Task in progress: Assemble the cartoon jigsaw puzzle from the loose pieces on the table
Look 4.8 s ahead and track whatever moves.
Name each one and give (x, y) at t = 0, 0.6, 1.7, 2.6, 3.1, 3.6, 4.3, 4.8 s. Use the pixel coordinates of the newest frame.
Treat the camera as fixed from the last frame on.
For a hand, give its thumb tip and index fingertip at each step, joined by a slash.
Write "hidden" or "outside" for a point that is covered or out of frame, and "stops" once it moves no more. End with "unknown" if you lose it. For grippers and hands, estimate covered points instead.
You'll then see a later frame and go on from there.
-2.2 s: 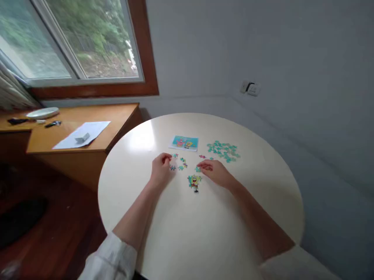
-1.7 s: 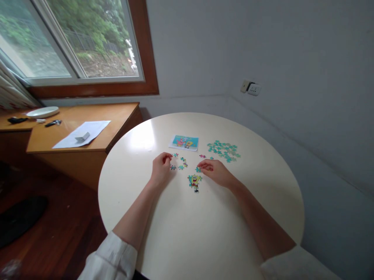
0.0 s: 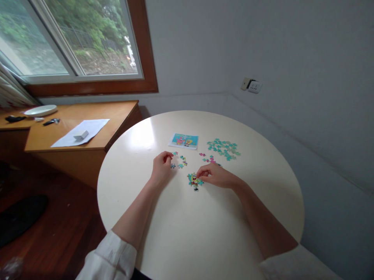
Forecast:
teal puzzle piece: (200, 182) (200, 180) (194, 174) (192, 173) (191, 173) (195, 167) (197, 167) (197, 170)
left hand: (168, 159)/(174, 158) (169, 159)/(174, 158) (190, 168)/(188, 168) (192, 174)/(190, 172) (192, 172)/(188, 170) (182, 160)/(179, 163) (170, 157)/(168, 158) (159, 153)/(156, 156)
right hand: (200, 178)/(196, 181) (200, 176)/(197, 178) (197, 172)/(193, 171) (193, 173)/(191, 171) (193, 173)/(189, 172) (197, 167)/(194, 165) (201, 167)/(196, 165) (199, 167)/(196, 168)

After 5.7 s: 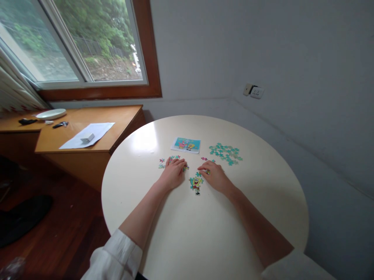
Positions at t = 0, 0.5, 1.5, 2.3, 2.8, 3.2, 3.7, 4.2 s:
teal patterned puzzle piece: (184, 163) (178, 167) (176, 167) (192, 170) (193, 172) (193, 172) (191, 172) (190, 176)
left hand: (181, 169)/(189, 165) (177, 167)/(182, 167) (178, 166)/(181, 167) (192, 170)/(191, 171) (194, 172)/(193, 173) (195, 172)/(193, 173) (192, 169)/(191, 172) (195, 183)/(192, 178)
right hand: (201, 171)/(196, 171) (202, 171)/(197, 171) (202, 169)/(197, 170) (194, 174)/(191, 165) (195, 176)/(191, 169) (195, 176)/(190, 169) (198, 172)/(195, 164) (201, 170)/(199, 162)

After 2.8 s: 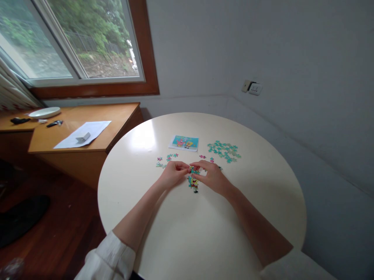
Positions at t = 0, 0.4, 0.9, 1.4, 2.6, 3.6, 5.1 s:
partly assembled yellow cartoon puzzle section: (194, 184) (194, 184) (194, 184) (195, 182) (189, 178) stops
teal patterned puzzle piece: (191, 170) (191, 170) (189, 171) (188, 175) (182, 173) stops
left hand: (193, 170)/(191, 171) (193, 170)/(191, 172) (190, 167)/(189, 170) (194, 181)/(191, 176) (186, 175)/(189, 173) stops
right hand: (193, 174)/(189, 167) (193, 174)/(188, 167) (196, 170)/(194, 162) (200, 168)/(197, 160) (194, 182)/(190, 175) (194, 181)/(190, 176) (195, 180)/(194, 176)

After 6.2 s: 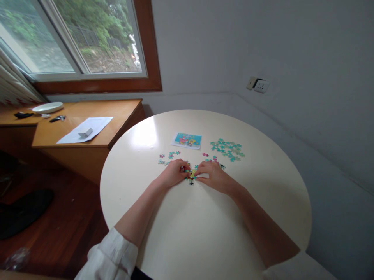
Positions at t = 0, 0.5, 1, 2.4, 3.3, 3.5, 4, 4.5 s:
right hand: (197, 179)/(194, 177) (202, 173)/(194, 178) (201, 174)/(195, 180) (200, 169)/(201, 167) (202, 169)/(200, 168) (203, 171)/(201, 169) (203, 171)/(200, 170) (200, 172)/(198, 173)

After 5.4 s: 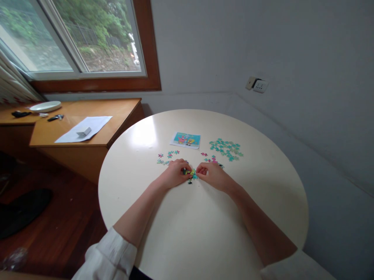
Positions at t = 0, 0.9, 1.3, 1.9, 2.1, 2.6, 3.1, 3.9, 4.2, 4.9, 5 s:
left hand: (191, 176)/(191, 174) (191, 176)/(191, 174) (191, 176)/(191, 174) (191, 176)/(191, 174) (191, 176)/(192, 174) (187, 168)/(189, 170) (178, 168)/(186, 168) (181, 170)/(188, 172) (182, 170)/(188, 172) (180, 169)/(187, 171) (178, 168)/(186, 170)
right hand: (198, 174)/(196, 176) (196, 174)/(196, 175) (197, 174)/(197, 176) (198, 171)/(199, 174) (199, 171)/(200, 173) (199, 170)/(200, 173) (198, 170)/(196, 170) (198, 172)/(191, 173) (200, 170)/(190, 173) stops

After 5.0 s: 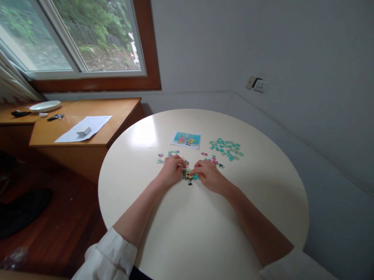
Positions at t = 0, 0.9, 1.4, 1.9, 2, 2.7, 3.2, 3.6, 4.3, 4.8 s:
left hand: (178, 168)/(186, 170) (177, 165)/(183, 168) (169, 159)/(175, 162) (166, 157)/(171, 158) (165, 157)/(170, 157) (176, 162)/(182, 164) (181, 165)/(183, 165) (171, 160)/(176, 160) (170, 152)/(173, 152) (149, 100)/(149, 101)
right hand: (198, 170)/(188, 175) (194, 173)/(185, 177) (197, 170)/(188, 173) (198, 171)/(188, 174) (198, 171)/(188, 172) (203, 168)/(191, 165) (221, 160)/(212, 158) (213, 163)/(208, 162) (208, 166)/(208, 165) (206, 166)/(207, 164)

